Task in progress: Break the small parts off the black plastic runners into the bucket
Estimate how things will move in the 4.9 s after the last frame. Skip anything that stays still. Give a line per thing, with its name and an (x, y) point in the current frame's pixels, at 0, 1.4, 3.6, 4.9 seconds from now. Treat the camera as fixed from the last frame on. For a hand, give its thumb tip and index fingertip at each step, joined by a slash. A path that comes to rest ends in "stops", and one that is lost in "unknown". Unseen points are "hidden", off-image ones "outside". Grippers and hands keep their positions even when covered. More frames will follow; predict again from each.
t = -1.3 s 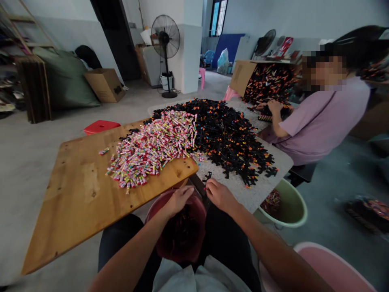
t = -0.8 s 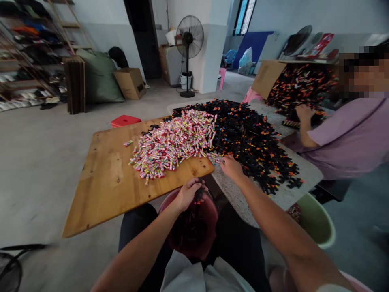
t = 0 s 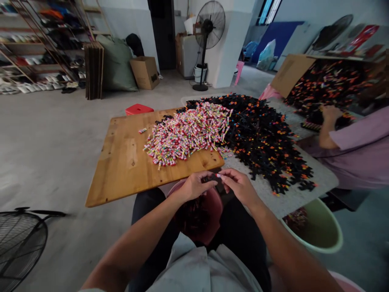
black plastic toy piece: hidden hidden (221, 159) (208, 166)
left hand: (219, 183)/(217, 180) (216, 190)/(215, 189) (222, 155)/(223, 158) (208, 160)/(205, 161)
right hand: (220, 176)/(218, 175) (221, 181)/(218, 179) (237, 159)/(233, 157) (226, 174)/(225, 172)

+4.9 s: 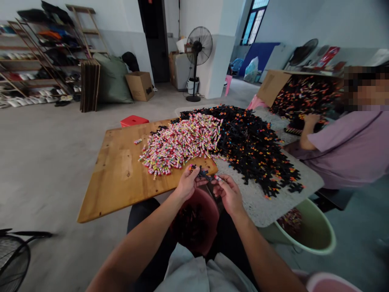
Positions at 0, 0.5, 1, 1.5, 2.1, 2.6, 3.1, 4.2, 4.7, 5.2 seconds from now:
black plastic toy piece: (202, 174) (201, 176) (200, 179) (197, 178) (191, 186) hidden hidden hidden hidden hidden
pink and white small tube: (218, 178) (216, 183) (213, 188) (212, 188) (206, 195) hidden hidden hidden hidden hidden
black plastic toy piece: hidden hidden hidden hidden hidden (227, 169) (229, 175) (197, 182) (203, 183) (205, 184)
pink and white small tube: hidden hidden hidden hidden hidden hidden hidden (215, 169) (218, 177) (218, 179)
left hand: (201, 168)/(199, 169) (200, 168)/(197, 170) (200, 172)/(196, 174) (207, 178)/(210, 177) (204, 190)/(203, 190) (205, 199)/(204, 195) (225, 178)/(221, 173) (196, 185)/(203, 176) (209, 181)/(209, 182) (208, 186)/(213, 184)
right hand: (219, 181)/(218, 179) (216, 185)/(214, 181) (214, 191)/(212, 188) (214, 189)/(212, 188) (217, 185)/(214, 188) (231, 173)/(231, 166) (233, 181)/(231, 175) (212, 169)/(211, 172) (215, 178)/(214, 178) (214, 181)/(214, 183)

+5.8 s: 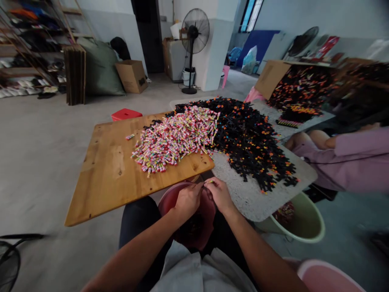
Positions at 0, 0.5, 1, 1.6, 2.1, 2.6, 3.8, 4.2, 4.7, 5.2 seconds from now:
black plastic toy piece: (202, 186) (200, 205) hidden hidden hidden hidden hidden hidden hidden hidden
pink and white small tube: (209, 189) (206, 197) hidden hidden hidden hidden hidden hidden hidden hidden
black plastic toy piece: hidden hidden hidden (233, 163) (209, 168) (191, 172) (192, 184) (195, 176) (191, 181) (192, 180)
pink and white small tube: hidden hidden hidden hidden hidden hidden (207, 169) (203, 171) (202, 173) (200, 174)
left hand: (199, 189)/(204, 183) (204, 172)/(206, 174) (213, 155)/(215, 155) (221, 161)/(225, 159) (213, 156)/(216, 164) (194, 160)/(196, 167) (201, 174)/(204, 176) (204, 180)/(204, 181) (201, 178)/(201, 180) (202, 189)/(199, 186)
right hand: (205, 183)/(204, 184) (209, 195)/(206, 194) (202, 199)/(199, 202) (236, 165)/(234, 163) (215, 171)/(207, 168) (223, 157)/(223, 155) (208, 170)/(206, 169) (205, 171)/(202, 170) (205, 172)/(202, 172) (201, 174)/(200, 174)

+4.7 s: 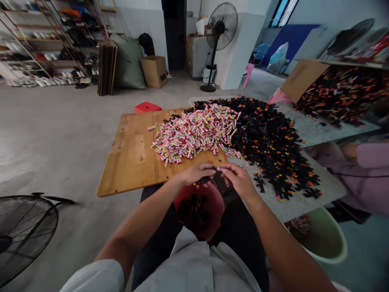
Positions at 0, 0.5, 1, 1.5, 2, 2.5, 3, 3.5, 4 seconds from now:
black plastic toy piece: (208, 174) (209, 174) (210, 177) (210, 178) (208, 179) (209, 178) (208, 183) (207, 184) (198, 188)
pink and white small tube: (219, 169) (217, 170) (217, 174) (216, 177) (216, 179) (216, 178) (215, 183) stops
left hand: (219, 173)/(217, 175) (218, 183)/(216, 181) (218, 186)/(214, 186) (215, 188)/(215, 187) (216, 189)/(213, 188) (216, 189)/(214, 187) (216, 192)/(213, 192) (217, 196)/(214, 194) (214, 192)/(212, 192)

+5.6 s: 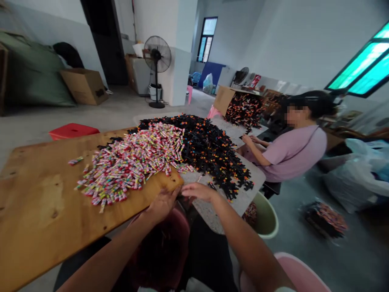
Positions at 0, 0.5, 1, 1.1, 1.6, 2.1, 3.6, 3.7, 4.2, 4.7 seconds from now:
black plastic toy piece: (180, 194) (159, 199) (167, 203) (167, 205) (168, 207) hidden hidden hidden hidden hidden
right hand: (183, 192)/(182, 191) (192, 168)/(193, 167) (174, 201)/(173, 199) (175, 202)/(173, 200) (175, 204)/(174, 202) (185, 200)/(184, 201) (166, 174)/(168, 172) (166, 175)/(167, 172) (159, 195)/(162, 196) (165, 201)/(164, 201)

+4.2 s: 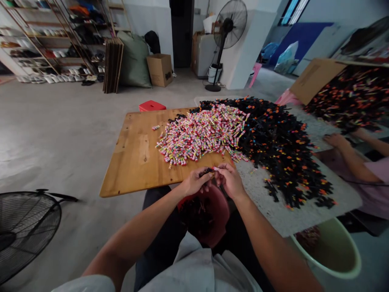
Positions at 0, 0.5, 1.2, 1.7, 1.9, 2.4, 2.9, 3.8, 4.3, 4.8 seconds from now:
black plastic toy piece: (206, 172) (209, 176) (209, 179) (209, 188) (203, 204) hidden hidden hidden hidden hidden
pink and white small tube: (217, 170) (221, 175) (219, 179) (216, 185) (211, 210) hidden hidden hidden hidden hidden
black plastic toy piece: hidden hidden hidden hidden hidden (249, 162) (212, 175) (215, 174) (214, 175) (213, 180)
pink and white small tube: hidden hidden hidden hidden hidden hidden (236, 157) (224, 173) (223, 175) (221, 178)
left hand: (214, 173)/(214, 175) (217, 179)/(218, 182) (216, 185)/(215, 189) (217, 196)/(214, 199) (207, 209)/(207, 205) (221, 183)/(228, 178) (217, 180)/(217, 178) (221, 176)/(218, 184) (220, 179)/(218, 186) (222, 188)/(219, 193)
right hand: (217, 169)/(218, 170) (223, 175)/(221, 175) (219, 179)/(218, 178) (218, 179)/(214, 173) (244, 167)/(243, 167) (245, 166)/(247, 168) (235, 159)/(233, 161) (227, 172)/(223, 174) (226, 176)/(221, 174) (222, 179)/(220, 178)

